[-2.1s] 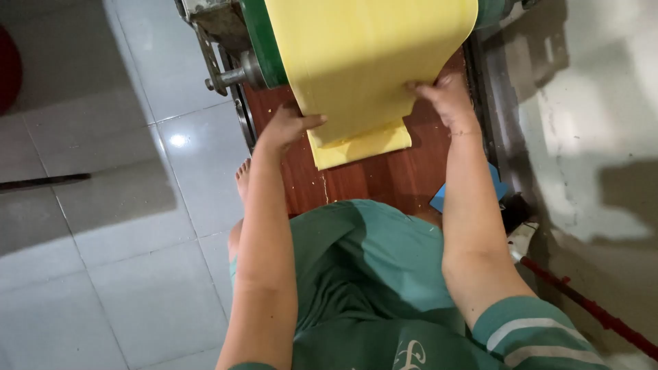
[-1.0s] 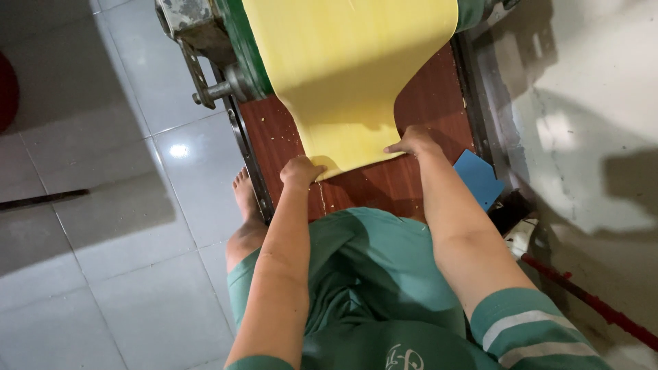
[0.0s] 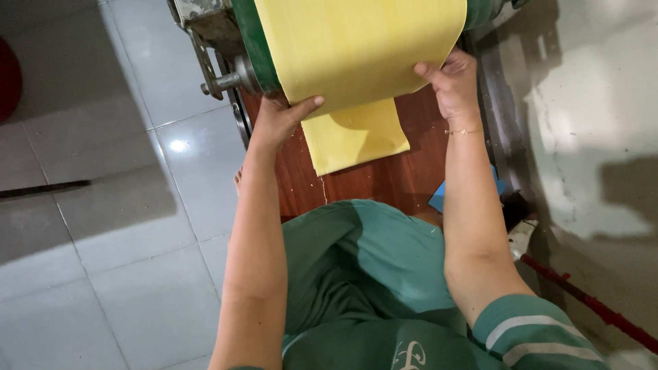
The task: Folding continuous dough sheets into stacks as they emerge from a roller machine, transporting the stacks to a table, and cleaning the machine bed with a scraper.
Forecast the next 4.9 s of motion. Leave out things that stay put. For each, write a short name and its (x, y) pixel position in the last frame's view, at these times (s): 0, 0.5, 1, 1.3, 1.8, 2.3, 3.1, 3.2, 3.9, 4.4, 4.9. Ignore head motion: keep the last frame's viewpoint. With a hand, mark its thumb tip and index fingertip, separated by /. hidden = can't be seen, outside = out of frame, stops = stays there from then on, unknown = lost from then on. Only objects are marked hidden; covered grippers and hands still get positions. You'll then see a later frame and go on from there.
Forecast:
yellow dough sheet: (358, 72) (357, 78) (356, 81) (354, 83) (353, 84) (357, 74) (359, 78) (358, 77) (355, 84) (354, 87) (351, 88)
left hand: (322, 100)/(319, 86) (331, 127)/(319, 127) (330, 148)/(314, 147) (329, 157)/(312, 158) (328, 156)/(306, 162) (328, 100)/(319, 91) (325, 104)/(322, 97) (325, 111)/(319, 106) (330, 150)/(320, 139) (332, 171)/(312, 166) (325, 145)/(296, 131)
right hand: (414, 66)/(422, 55) (389, 100)/(396, 87) (387, 124)/(391, 121) (384, 133)/(391, 131) (387, 135)/(402, 135) (418, 71)/(432, 50) (413, 83)/(413, 73) (407, 89)/(407, 76) (395, 130)/(403, 127) (388, 151)/(405, 145) (392, 122)/(416, 105)

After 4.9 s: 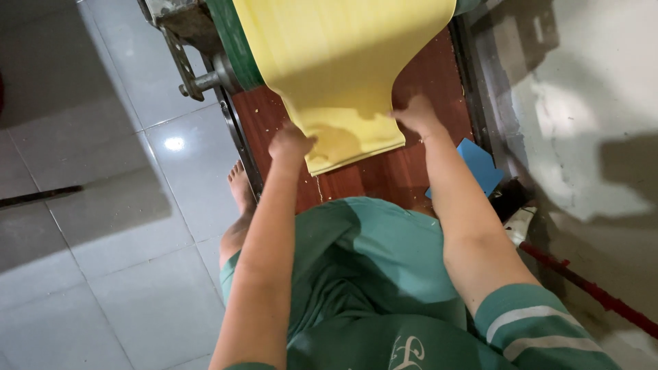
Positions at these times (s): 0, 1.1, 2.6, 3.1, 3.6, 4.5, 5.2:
left hand: (318, 140)/(287, 126) (315, 102)/(312, 98) (324, 159)/(296, 162) (305, 107)/(260, 89) (307, 94)/(303, 79) (312, 125)/(309, 120) (328, 169)/(311, 160)
right hand: (385, 114)/(409, 95) (404, 70)/(403, 52) (383, 137)/(396, 136) (386, 81)/(414, 60) (403, 61)/(410, 54) (389, 98)/(393, 91) (388, 141)/(400, 136)

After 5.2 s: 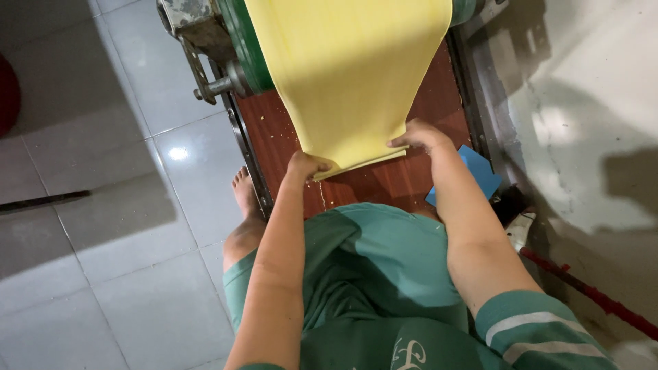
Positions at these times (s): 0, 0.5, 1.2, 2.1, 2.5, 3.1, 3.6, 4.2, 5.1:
left hand: (328, 173)/(312, 165) (334, 180)/(304, 173) (320, 101)/(309, 108) (316, 116)/(308, 129) (323, 141)/(316, 141) (327, 167)/(309, 167) (321, 140)/(274, 118) (322, 106)/(314, 91) (324, 136)/(308, 142)
right hand: (387, 145)/(398, 141) (386, 156)/(410, 150) (405, 61)/(422, 44) (392, 94)/(398, 89) (386, 114)/(390, 112) (388, 143)/(402, 139) (390, 121)/(410, 107) (402, 77)/(406, 65) (389, 115)/(393, 112)

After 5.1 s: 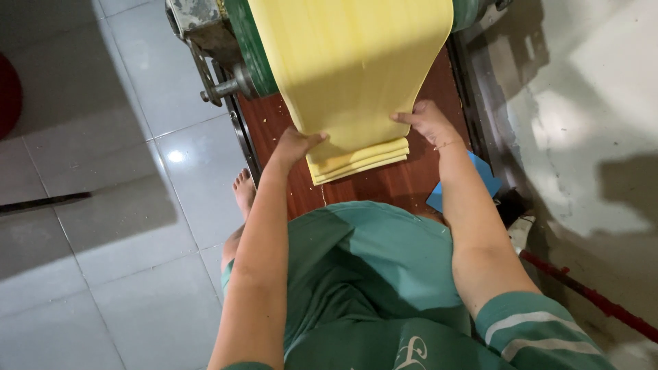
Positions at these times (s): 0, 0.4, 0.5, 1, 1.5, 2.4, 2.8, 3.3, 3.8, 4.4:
yellow dough sheet: (352, 84) (350, 86) (348, 86) (349, 85) (354, 84) (352, 87) (348, 91) (349, 92) (346, 128) (350, 124)
left hand: (325, 137)/(309, 143) (329, 157)/(312, 163) (332, 167)/(304, 165) (320, 122)/(273, 98) (322, 105)/(318, 106) (318, 125)/(309, 130) (322, 145)/(315, 149) (321, 140)/(275, 108) (308, 148)/(321, 143) (308, 165)/(320, 153)
right hand: (389, 116)/(393, 114) (384, 137)/(394, 135) (388, 146)/(401, 140) (388, 97)/(404, 55) (407, 71)/(423, 84) (391, 97)/(403, 102) (386, 122)/(395, 126) (390, 102)/(419, 59) (411, 131)/(391, 120) (392, 114)/(395, 111)

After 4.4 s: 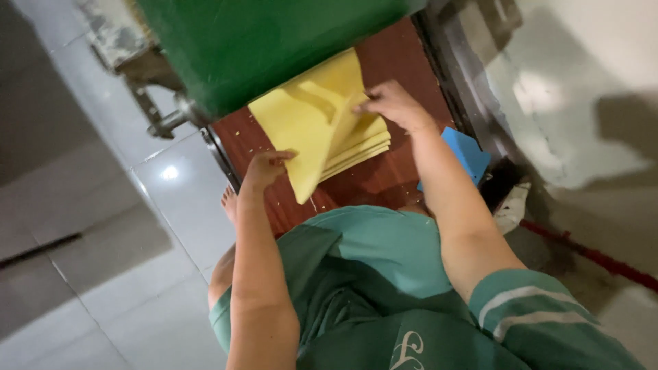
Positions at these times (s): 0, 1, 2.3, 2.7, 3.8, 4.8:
yellow dough sheet: (321, 121) (316, 112) (318, 110) (318, 110) (324, 116) (344, 156)
blue plastic scraper: (460, 160) (460, 166) (283, 217) (285, 209) (293, 206) (293, 206)
left hand: (286, 170)/(297, 155) (300, 143)/(256, 137) (272, 215)/(260, 224) (285, 213)/(274, 208) (291, 142)/(278, 152) (294, 122)/(292, 138)
right hand: (360, 106)/(364, 102) (450, 169)/(503, 174) (462, 319)/(507, 312) (459, 319)/(508, 309) (411, 106)/(424, 105) (357, 112)/(375, 119)

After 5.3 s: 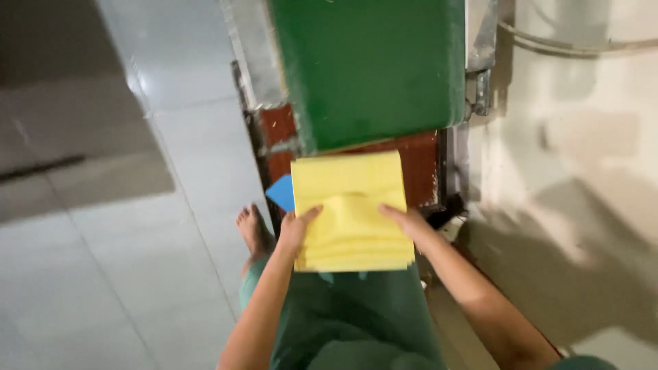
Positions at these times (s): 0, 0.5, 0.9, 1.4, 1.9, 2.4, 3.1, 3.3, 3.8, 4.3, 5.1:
yellow dough sheet: (350, 213) (317, 360) (172, 355) outside hidden outside outside outside outside outside hidden
left hand: (330, 202)/(319, 209) outside outside outside unknown
right hand: (378, 206)/(384, 210) outside/(339, 360) outside outside unknown

